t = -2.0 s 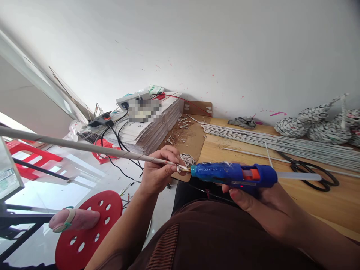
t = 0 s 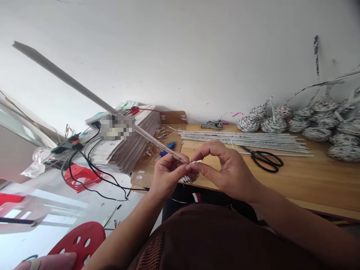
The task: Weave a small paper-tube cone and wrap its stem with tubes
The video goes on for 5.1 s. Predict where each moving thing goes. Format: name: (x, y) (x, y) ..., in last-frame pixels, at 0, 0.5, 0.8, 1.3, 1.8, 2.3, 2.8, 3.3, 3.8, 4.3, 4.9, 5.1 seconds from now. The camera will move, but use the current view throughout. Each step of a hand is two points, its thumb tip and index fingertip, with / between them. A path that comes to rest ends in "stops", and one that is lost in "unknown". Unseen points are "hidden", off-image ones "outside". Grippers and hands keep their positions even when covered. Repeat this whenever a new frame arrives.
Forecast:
woven paper cone with long stem: (190, 175) (190, 180) (189, 184) (191, 183) (190, 185) (191, 169) (153, 174) (147, 172) (144, 160) (144, 149) (141, 149) (149, 147)
left hand: (191, 166)/(187, 163) (197, 171)/(193, 167) (199, 171)/(194, 167) (201, 171)/(195, 168) (199, 173)/(196, 169) (193, 172)/(187, 167) (138, 165)/(135, 162) (132, 164)/(129, 162) (131, 154)/(130, 154) (140, 140)/(140, 139) (138, 132)/(136, 134) (140, 126)/(138, 130)
right hand: (193, 165)/(196, 162) (202, 166)/(203, 164) (203, 168)/(205, 165) (203, 170)/(206, 166) (203, 170)/(207, 164) (213, 164)/(218, 164) (196, 153)/(203, 161) (182, 143)/(180, 143) (181, 136)/(183, 140) (170, 128)/(173, 133) (157, 127)/(162, 131) (157, 145)/(153, 135)

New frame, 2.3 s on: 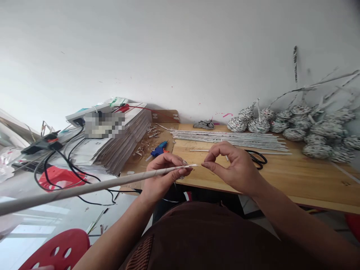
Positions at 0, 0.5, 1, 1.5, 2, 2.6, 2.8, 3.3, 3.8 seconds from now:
woven paper cone with long stem: (183, 168) (144, 175) (137, 173) (134, 160) (135, 148) (131, 149) (140, 147) (184, 156) (191, 156)
left hand: (186, 171)/(179, 167) (128, 165)/(124, 162) (120, 164)/(117, 162) (120, 154)/(118, 154) (130, 139)/(130, 138) (128, 130)/(126, 133) (130, 124)/(128, 129) (180, 133)/(176, 137) (192, 147)/(188, 144)
right hand: (204, 163)/(209, 163) (189, 152)/(195, 160) (174, 143)/(172, 143) (173, 135)/(176, 140) (162, 127)/(165, 132) (148, 126)/(154, 130) (148, 145)/(145, 134) (178, 164)/(177, 156) (195, 146)/(197, 144)

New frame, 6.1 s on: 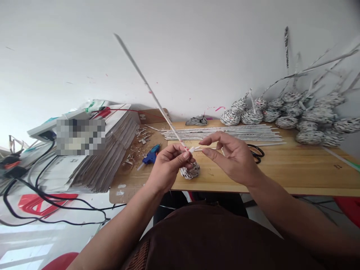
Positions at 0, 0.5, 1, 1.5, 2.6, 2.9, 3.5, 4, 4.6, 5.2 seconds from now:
woven paper cone with long stem: (190, 170) (199, 194) (201, 206) (197, 205) (192, 200) (191, 203) (192, 206) (186, 167) (181, 172) (183, 169)
left hand: (190, 153)/(186, 153) (196, 154)/(192, 149) (196, 154)/(193, 149) (193, 154)/(190, 149) (184, 153)/(180, 147) (185, 154)/(183, 149) (187, 157)/(183, 153) (179, 148)/(176, 143) (188, 156)/(179, 150) (177, 151)/(175, 146)
right hand: (205, 149)/(204, 143) (200, 151)/(195, 148) (200, 151)/(196, 151) (196, 155)/(190, 149) (187, 153)/(189, 148) (183, 155)/(184, 153) (188, 157)/(182, 158) (210, 140)/(210, 139) (206, 159)/(204, 161) (243, 173)/(253, 190)

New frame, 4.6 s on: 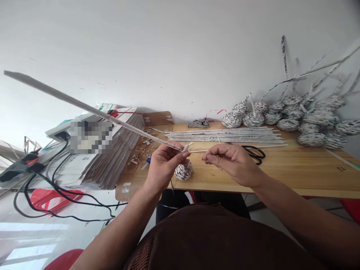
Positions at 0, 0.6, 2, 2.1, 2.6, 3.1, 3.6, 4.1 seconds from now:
woven paper cone with long stem: (183, 170) (185, 166) (187, 172) (184, 170) (193, 162) (198, 159) (201, 160) (202, 161)
left hand: (189, 154)/(182, 149) (180, 149)/(177, 145) (180, 148)/(172, 146) (177, 146)/(173, 143) (185, 129)/(185, 140) (202, 144)/(199, 136) (198, 141)/(195, 146) (200, 126)/(199, 135)
right hand: (206, 157)/(204, 159) (242, 171)/(252, 188) (241, 160)/(238, 167) (247, 180)/(253, 192) (227, 166)/(227, 169) (190, 161)/(190, 152) (192, 161)/(194, 157) (191, 163)/(195, 158)

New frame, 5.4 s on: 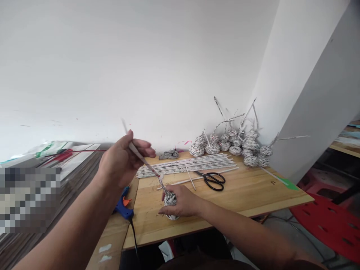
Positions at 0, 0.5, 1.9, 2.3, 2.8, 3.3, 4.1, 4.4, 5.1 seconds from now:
blue hot glue gun: (123, 205) (123, 205) (123, 205) (123, 205) (123, 205) (123, 205) (123, 205) (123, 205) (111, 199)
woven paper cone with long stem: (171, 204) (175, 194) (168, 199) (174, 201) (241, 145) (243, 141) (242, 147) stops
left hand: (135, 131)/(145, 146) (154, 171)/(156, 168) (180, 209)/(175, 185) (183, 217)/(171, 184) (174, 216)/(176, 209) (174, 216)/(176, 211) (173, 215)/(175, 217) (158, 216)/(161, 214) (98, 225)/(100, 223)
right hand: (159, 217)/(164, 203) (165, 197)/(171, 186) (163, 199)/(171, 189) (178, 202)/(174, 190) (232, 146)/(236, 143) (234, 146)/(238, 146) (230, 163)/(232, 165) (203, 185)/(207, 186) (196, 193)/(199, 193)

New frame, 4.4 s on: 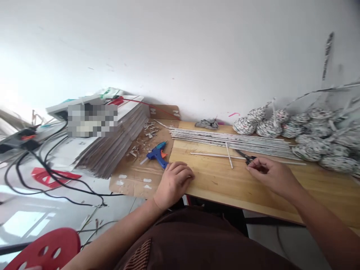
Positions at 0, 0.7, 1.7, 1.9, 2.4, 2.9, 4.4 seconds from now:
blue hot glue gun: (157, 154) (153, 147) (153, 146) (153, 147) (154, 137) (158, 152) (163, 154)
left hand: (193, 177)/(195, 176) (144, 163)/(145, 162) (149, 161)/(146, 151) (151, 160)/(145, 150) (147, 148)/(140, 144) (133, 169)/(138, 172) (184, 176)/(186, 172)
right hand: (248, 168)/(251, 170) (235, 172)/(237, 172) (233, 172)/(236, 173) stops

